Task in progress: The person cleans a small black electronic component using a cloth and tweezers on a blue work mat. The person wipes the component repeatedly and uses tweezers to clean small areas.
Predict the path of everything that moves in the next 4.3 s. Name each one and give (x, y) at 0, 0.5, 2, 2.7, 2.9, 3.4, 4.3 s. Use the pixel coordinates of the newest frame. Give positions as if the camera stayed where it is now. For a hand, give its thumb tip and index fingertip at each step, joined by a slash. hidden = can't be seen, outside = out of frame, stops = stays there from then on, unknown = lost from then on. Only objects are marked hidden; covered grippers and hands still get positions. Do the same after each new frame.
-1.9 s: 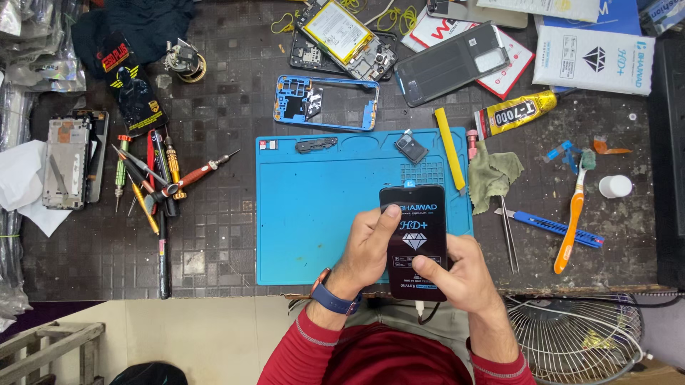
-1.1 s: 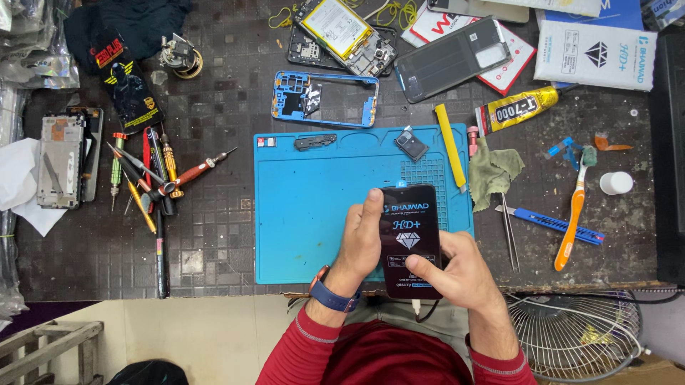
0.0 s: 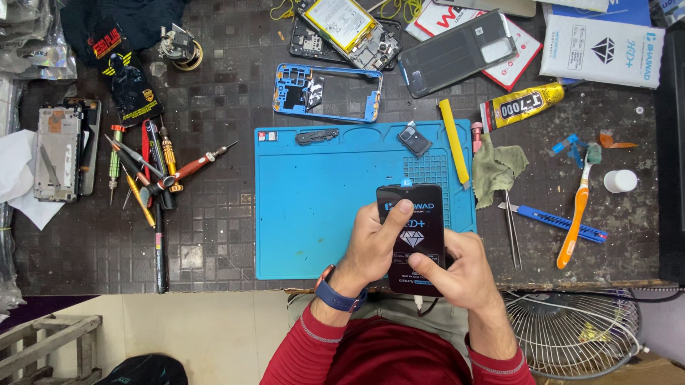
black smartphone with printed screen film: (413, 237) (414, 238) (412, 242) (437, 224) stops
charging cable with white plug: (418, 303) (422, 304) (422, 305) (416, 288) stops
left hand: (405, 203)/(424, 210) (384, 198)/(424, 211) (373, 194)/(415, 213) (439, 231)/(427, 206) (435, 224)/(427, 208) (428, 219)/(429, 207) (404, 206)/(423, 206)
right hand: (413, 258)/(411, 245) (416, 258)/(411, 243) (414, 261)/(410, 245) (430, 242)/(429, 230) stops

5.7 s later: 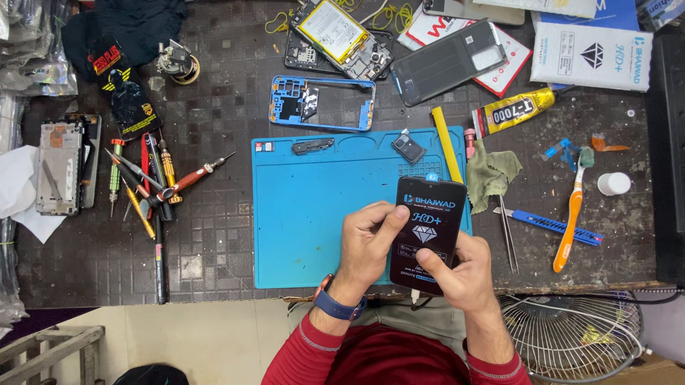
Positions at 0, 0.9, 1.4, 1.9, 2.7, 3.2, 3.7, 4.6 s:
black smartphone with printed screen film: (425, 234) (440, 227) (441, 227) (442, 226) (445, 225) (433, 230) stops
left hand: (404, 210)/(412, 218) (428, 230)/(420, 214) (422, 226)/(420, 217) (418, 221)/(418, 215) (409, 217)/(421, 212) (417, 220)/(412, 218) (428, 227)/(413, 214) (403, 216)/(412, 212)
right hand: (420, 252)/(419, 237) (434, 245)/(431, 232) (433, 245)/(431, 230) (434, 244)/(433, 226) (439, 242)/(434, 227) (426, 249)/(421, 234) (419, 251)/(418, 236) (424, 249)/(419, 230)

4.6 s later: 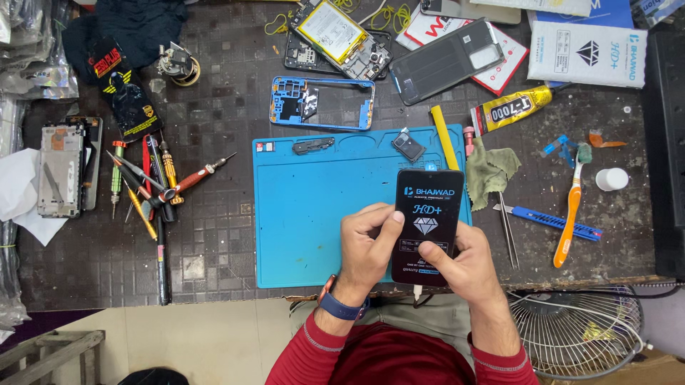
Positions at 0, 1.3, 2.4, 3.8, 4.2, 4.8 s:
black smartphone with printed screen film: (426, 227) (394, 226) (394, 229) stops
left hand: (401, 213)/(410, 209) (413, 199)/(406, 197) (388, 200)/(399, 199) (358, 197)/(396, 200) (380, 196)/(400, 197) (405, 193)/(404, 194)
right hand: (423, 246)/(418, 228) (412, 250)/(419, 240) stops

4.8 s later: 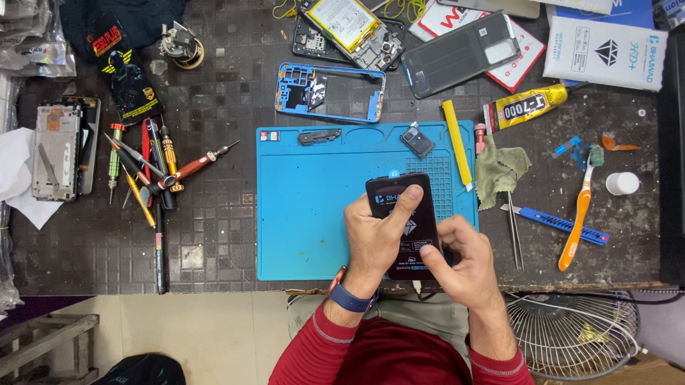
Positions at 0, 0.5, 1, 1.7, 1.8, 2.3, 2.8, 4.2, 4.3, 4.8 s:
black smartphone with printed screen film: (406, 228) (405, 228) (407, 228) (409, 227) (408, 227) (412, 221) (419, 216) (420, 218) (410, 220) (411, 221)
left hand: (415, 190)/(414, 191) (394, 188)/(409, 195) (378, 189)/(406, 200) (367, 193)/(403, 194) (372, 192)/(402, 198) (367, 193)/(403, 203) (379, 191)/(401, 198) (406, 200)/(420, 188) (399, 195)/(424, 201) (404, 188)/(422, 204)
right hand: (424, 247)/(430, 239) (427, 246)/(433, 238) (429, 245)/(435, 238) (431, 245)/(435, 237) (431, 246)/(435, 238) (435, 237)/(433, 227) (439, 237)/(438, 224) (437, 248)/(444, 230) (426, 252)/(436, 234) (442, 217)/(435, 213)

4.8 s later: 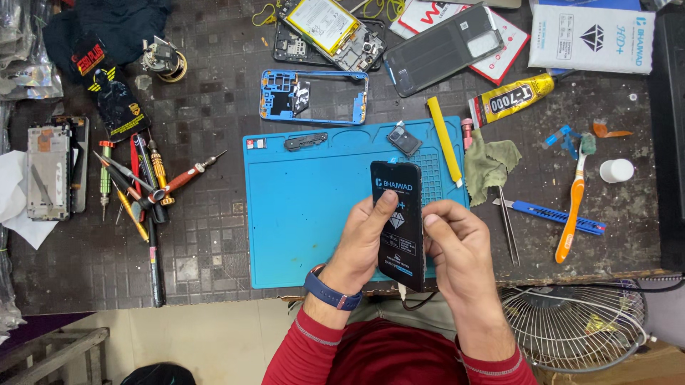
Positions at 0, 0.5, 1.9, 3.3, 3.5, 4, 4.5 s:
black smartphone with printed screen film: (398, 224) (396, 224) (398, 224) (410, 214) (426, 211) (561, 210) (663, 227)
charging cable with white plug: (402, 291) (398, 290) (399, 291) (415, 282) (430, 283) (530, 285) (603, 293)
left hand: (389, 192)/(408, 206) (389, 194)/(405, 202) (390, 192)/(408, 200) (385, 194)/(410, 184) (386, 194)/(414, 185) (386, 191)/(411, 195) (387, 193)/(411, 197)
right hand: (430, 218)/(423, 214) (426, 219)/(422, 219) (430, 214)/(427, 217) (431, 230)/(428, 213) (449, 226)/(443, 210) (581, 234)/(580, 213) (676, 256)/(678, 244)

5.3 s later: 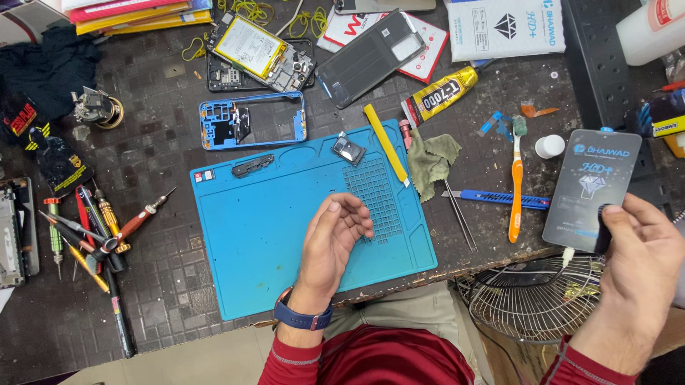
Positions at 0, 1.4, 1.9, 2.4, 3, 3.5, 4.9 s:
black smartphone with printed screen film: (592, 190) (575, 182) (568, 175) (566, 175) (543, 193) (367, 236) (348, 240)
charging cable with white plug: (567, 257) (557, 246) (557, 238) (556, 240) (526, 273) (394, 308) (372, 301)
orange and white toothbrush: (517, 180) (509, 173) (505, 172) (495, 172) stops
blue utility knife: (499, 198) (489, 194) (485, 195) (474, 196) stops
small white bottle: (550, 147) (538, 139) (527, 137) (515, 140) stops
left hand: (334, 203)/(358, 205) (332, 203)/(356, 204) (332, 202)/(356, 204) (333, 203)/(357, 204) (338, 207)/(363, 204) (350, 222)/(370, 208) (335, 213)/(361, 221)
right hand: (609, 211)/(615, 196) (593, 199)/(599, 183) (587, 187)/(592, 174) (586, 188)/(592, 174) (562, 212)/(573, 194) (389, 255)/(394, 230) (371, 228)/(367, 224)

